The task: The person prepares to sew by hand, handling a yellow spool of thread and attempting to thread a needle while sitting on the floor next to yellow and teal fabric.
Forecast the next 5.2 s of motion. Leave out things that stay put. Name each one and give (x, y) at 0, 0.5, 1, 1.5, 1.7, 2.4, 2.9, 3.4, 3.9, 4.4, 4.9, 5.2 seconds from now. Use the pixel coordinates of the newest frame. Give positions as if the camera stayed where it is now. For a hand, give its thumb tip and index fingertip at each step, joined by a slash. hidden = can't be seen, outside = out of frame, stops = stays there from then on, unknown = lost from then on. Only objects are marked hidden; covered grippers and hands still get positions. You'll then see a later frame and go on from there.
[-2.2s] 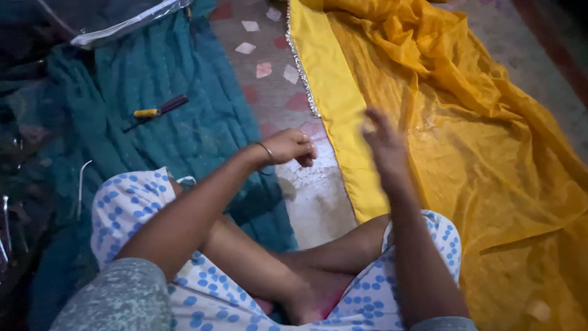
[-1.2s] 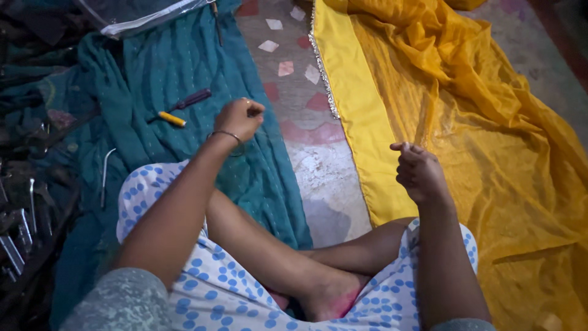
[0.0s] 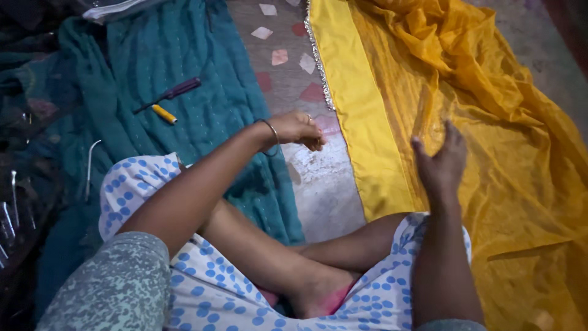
yellow thread spool: (164, 114) (164, 114) (164, 114) (165, 109) (165, 107) (165, 104) (188, 96) stops
left hand: (322, 133)/(321, 142) (328, 139)/(327, 151) (265, 137)/(264, 142) (227, 134)/(221, 141) (210, 129)/(204, 131) (213, 114)/(217, 98) (281, 148)/(266, 144) (222, 115)/(214, 108) (111, 116)/(91, 114) (29, 102)/(7, 107) (257, 67)/(246, 61) (441, 119)/(440, 122)
right hand: (414, 140)/(443, 122) (352, 150)/(346, 161) (394, 135)/(390, 142) (470, 143)/(464, 147) (481, 151)/(478, 154) (487, 156)/(483, 155) (495, 154)/(486, 155) (499, 159)/(491, 164) (507, 169)/(495, 173) (498, 165)/(490, 170) (479, 147)/(475, 153) (466, 139)/(458, 147)

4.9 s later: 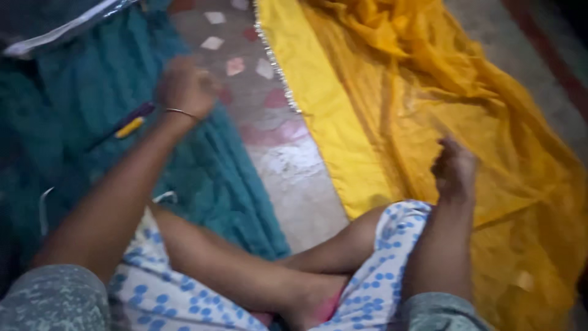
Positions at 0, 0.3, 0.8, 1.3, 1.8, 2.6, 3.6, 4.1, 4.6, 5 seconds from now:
left hand: (215, 88)/(203, 83) (406, 118)/(406, 119) (414, 136)/(412, 153) (323, 138)/(325, 149) (331, 152)/(330, 163) (286, 147)/(288, 157) (263, 137)/(262, 147) (271, 148)/(272, 149) (247, 129)/(246, 135) (234, 119)/(238, 128)
right hand: (447, 137)/(445, 144) (432, 134)/(426, 143) (451, 125)/(442, 134) (461, 138)/(457, 145) (333, 161)/(321, 159) (388, 133)/(414, 118) (367, 129)/(374, 130) (272, 150)/(271, 138) (320, 128)/(318, 131) (338, 127)/(339, 130)

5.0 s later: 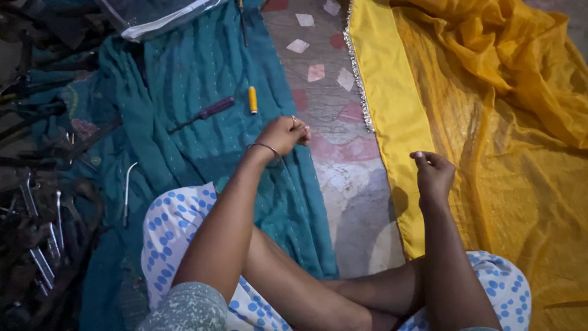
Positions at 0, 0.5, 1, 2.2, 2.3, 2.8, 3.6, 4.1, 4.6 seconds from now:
left hand: (306, 128)/(307, 137) (309, 134)/(308, 144) (301, 128)/(302, 138) (302, 136)/(298, 139) (302, 135)/(299, 138) (302, 138)/(301, 140) (275, 105)/(281, 114) (306, 109)/(298, 116) (304, 119)/(305, 109)
right hand: (415, 154)/(414, 156) (331, 153)/(343, 122) (335, 159)/(332, 153) (353, 147)/(362, 130) (342, 151)/(360, 122) (311, 156)/(305, 152) (334, 119)/(326, 122) (308, 134)/(309, 142) (364, 139)/(355, 148)

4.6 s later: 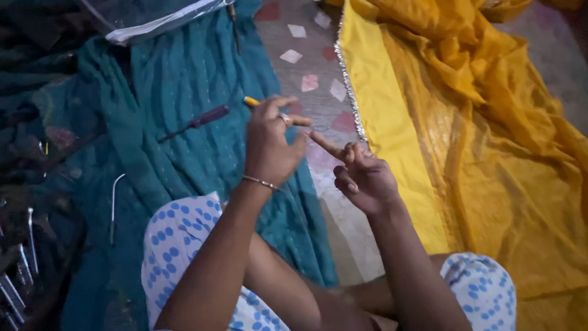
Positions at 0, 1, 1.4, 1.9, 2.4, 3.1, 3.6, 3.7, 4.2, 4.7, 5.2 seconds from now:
left hand: (302, 133)/(304, 124) (376, 202)/(374, 200) (367, 187)/(368, 184) (367, 200)/(359, 195) (368, 202)/(365, 200) (372, 198)/(363, 195) (361, 186)/(360, 175) (354, 191)/(358, 180) (365, 194)/(364, 192) (363, 199)/(362, 197) (363, 200)/(351, 192)
right hand: (361, 152)/(352, 160) (389, 184)/(376, 195) (366, 195)/(361, 198) (379, 190)/(374, 195) (376, 188)/(372, 191) (372, 187)/(369, 191) (389, 181)/(382, 185) (390, 181)/(383, 184) (365, 191)/(361, 194) (371, 190)/(364, 196) (371, 190)/(364, 196)

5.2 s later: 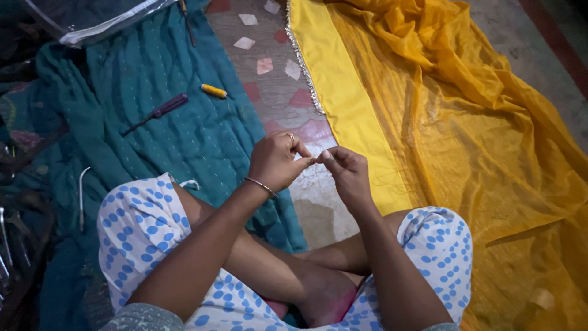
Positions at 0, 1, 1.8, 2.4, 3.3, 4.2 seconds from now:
sewing needle: (319, 159) (342, 154) (345, 151) (316, 158) (321, 161) hidden
left hand: (314, 162)/(303, 156) (312, 151)/(304, 147) (322, 166)/(320, 163) (310, 156)/(313, 151) (317, 167)/(309, 162) (311, 161)/(311, 151)
right hand: (323, 154)/(319, 162) (334, 148)/(329, 153) (339, 147)/(334, 153) (314, 164)/(310, 167) (325, 157)/(322, 158) (337, 151)/(334, 154)

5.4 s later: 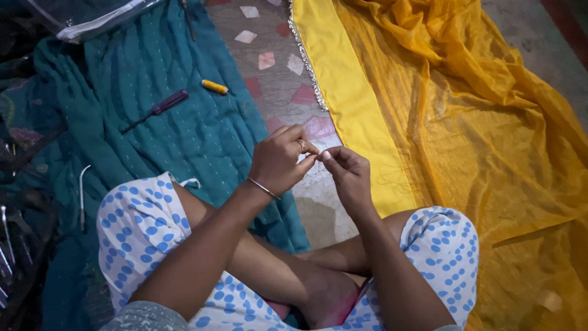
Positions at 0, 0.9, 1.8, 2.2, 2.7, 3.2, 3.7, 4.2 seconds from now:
sewing needle: (321, 155) (332, 155) (345, 151) (362, 148) hidden hidden hidden hidden
left hand: (315, 158)/(313, 154) (320, 158)/(309, 154) (324, 155)/(323, 149) (314, 150)/(310, 150) (144, 108)/(132, 106) (320, 127)/(324, 108) (245, 99)/(246, 103) (316, 138)/(313, 111)
right hand: (325, 154)/(319, 157) (321, 155)/(321, 155) (333, 149)/(334, 152) (350, 142)/(349, 144) (400, 144)/(403, 145) (361, 139)/(361, 143) (372, 149)/(373, 154) (356, 153)/(356, 159)

